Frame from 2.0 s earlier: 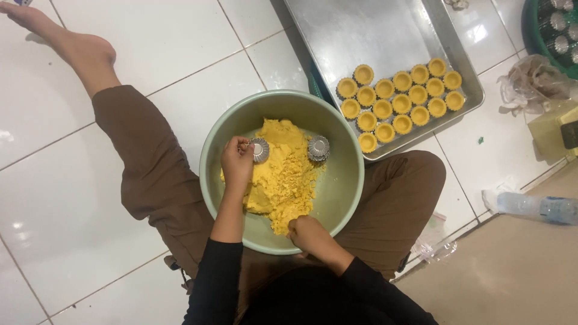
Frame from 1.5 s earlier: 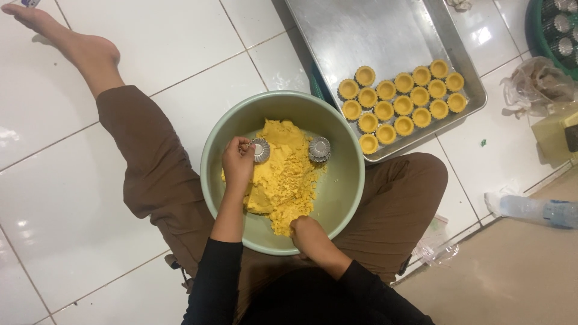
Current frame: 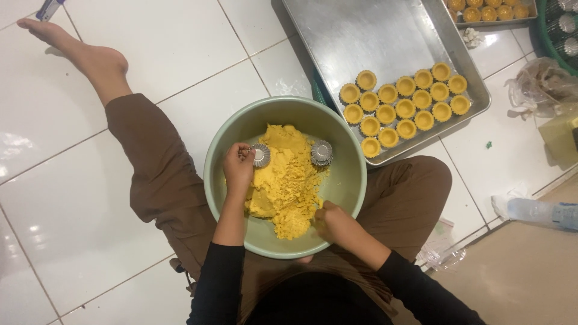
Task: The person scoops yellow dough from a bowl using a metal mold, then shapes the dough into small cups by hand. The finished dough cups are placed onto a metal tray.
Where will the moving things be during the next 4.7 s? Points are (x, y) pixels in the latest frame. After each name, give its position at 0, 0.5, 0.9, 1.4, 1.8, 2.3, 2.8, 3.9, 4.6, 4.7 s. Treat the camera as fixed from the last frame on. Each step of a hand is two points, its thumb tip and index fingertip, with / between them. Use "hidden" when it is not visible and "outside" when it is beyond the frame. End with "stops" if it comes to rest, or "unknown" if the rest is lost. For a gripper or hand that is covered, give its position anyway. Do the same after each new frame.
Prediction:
fluted metal tart mold: (259, 156) (259, 155) (259, 155) (258, 155) (274, 172) hidden hidden (297, 201) stops
small portion of yellow dough: (319, 206) hidden hidden hidden (319, 192) hidden hidden (297, 200) stops
left hand: (253, 152)/(250, 149) (252, 152)/(250, 149) (252, 152)/(249, 149) (252, 152)/(250, 150) (267, 156)/(273, 157) (273, 160)/(293, 162) (253, 181)/(272, 181) (306, 204)/(294, 185) (296, 197)/(292, 188) (299, 199)/(294, 190)
right hand: (319, 230)/(316, 223) (309, 230)/(312, 217) (318, 219)/(319, 205) (321, 221)/(332, 219) (309, 177)/(312, 188) (275, 172)/(262, 162) (267, 179)/(263, 159) (303, 207)/(305, 188) (301, 206)/(302, 186) (304, 201)/(302, 184)

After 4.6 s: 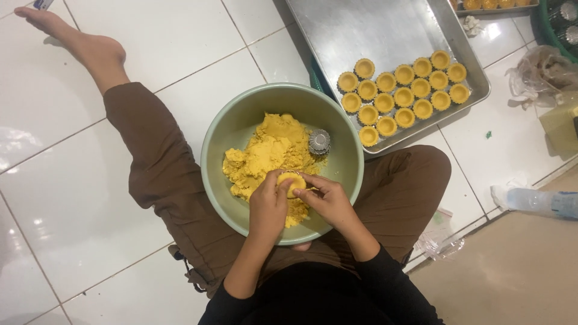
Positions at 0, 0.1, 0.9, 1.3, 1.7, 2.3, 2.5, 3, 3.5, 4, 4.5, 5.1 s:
right hand: (297, 192)/(298, 172) (300, 187)/(298, 170) (295, 192)/(295, 172) (299, 189)/(296, 172) (302, 184)/(298, 167) (300, 184)/(295, 171) (304, 188)/(301, 170) (306, 187)/(305, 161) (302, 189)/(303, 160) (302, 189)/(302, 163) (306, 187)/(302, 164) (302, 190)/(300, 168)

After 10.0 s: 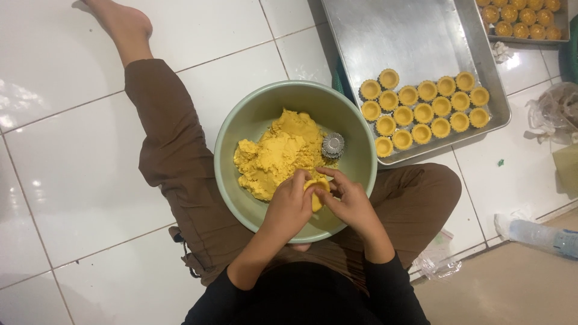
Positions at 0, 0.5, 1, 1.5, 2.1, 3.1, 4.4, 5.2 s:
fluted metal tart mold: (316, 189) (320, 187) (319, 186) (317, 187) (318, 189) (316, 188) (283, 184) (275, 182)
small portion of yellow dough: (316, 187) (320, 186) (319, 185) (317, 185) (318, 187) (316, 187) (283, 182) (274, 182)
left hand: (312, 189)/(311, 181) (312, 188)/(311, 182) (312, 186)/(308, 181) (319, 187)/(312, 180) (315, 187)/(311, 180) (316, 188)/(311, 180) (284, 180)/(284, 178) (283, 181)/(284, 180)
right hand: (321, 196)/(318, 170) (325, 196)/(322, 164) (322, 193)/(318, 165) (325, 192)/(319, 166) (325, 193)/(321, 165) (323, 194)/(317, 165) (289, 185)/(280, 162) (253, 212)/(255, 186)

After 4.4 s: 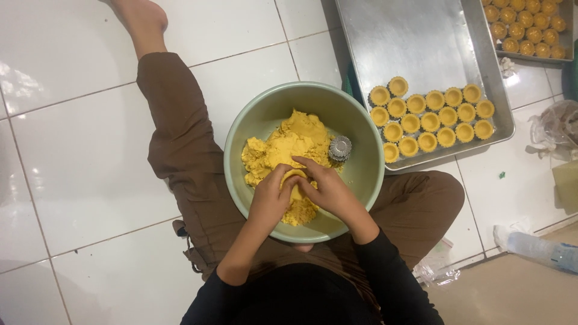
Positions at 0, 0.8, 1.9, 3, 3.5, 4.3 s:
right hand: (300, 182)/(293, 159) (263, 207)/(265, 181) (269, 216)/(268, 191) (288, 190)/(292, 163) (277, 218)/(268, 186) (301, 171)/(306, 157)

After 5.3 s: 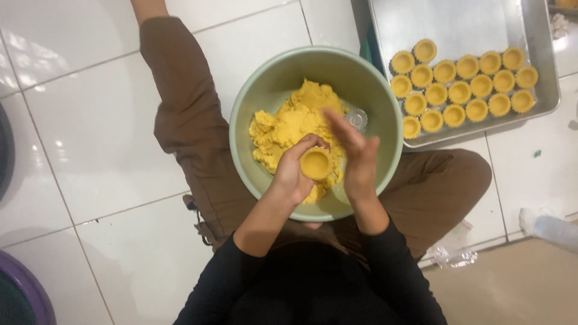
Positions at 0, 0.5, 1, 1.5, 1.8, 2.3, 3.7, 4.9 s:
fluted metal tart mold: (315, 163) (321, 168) (314, 175) (330, 168) (324, 166) (328, 174) (352, 137) (450, 44)
small portion of yellow dough: (315, 163) (321, 168) (314, 175) (330, 168) (324, 166) (328, 174) (352, 137) (450, 44)
left hand: (313, 138)/(319, 144) (314, 152)/(324, 144) (308, 148)/(328, 144) (319, 145)/(334, 140) (305, 135)/(317, 148) (319, 150)/(328, 152) (322, 104)/(348, 117) (327, 111)/(330, 104)
right hand: (383, 142)/(327, 113) (342, 168)/(324, 124) (328, 177)/(297, 149) (379, 136)/(309, 136) (435, 155)/(360, 123) (325, 161)/(302, 139) (347, 155)/(335, 120) (303, 201)/(337, 165)

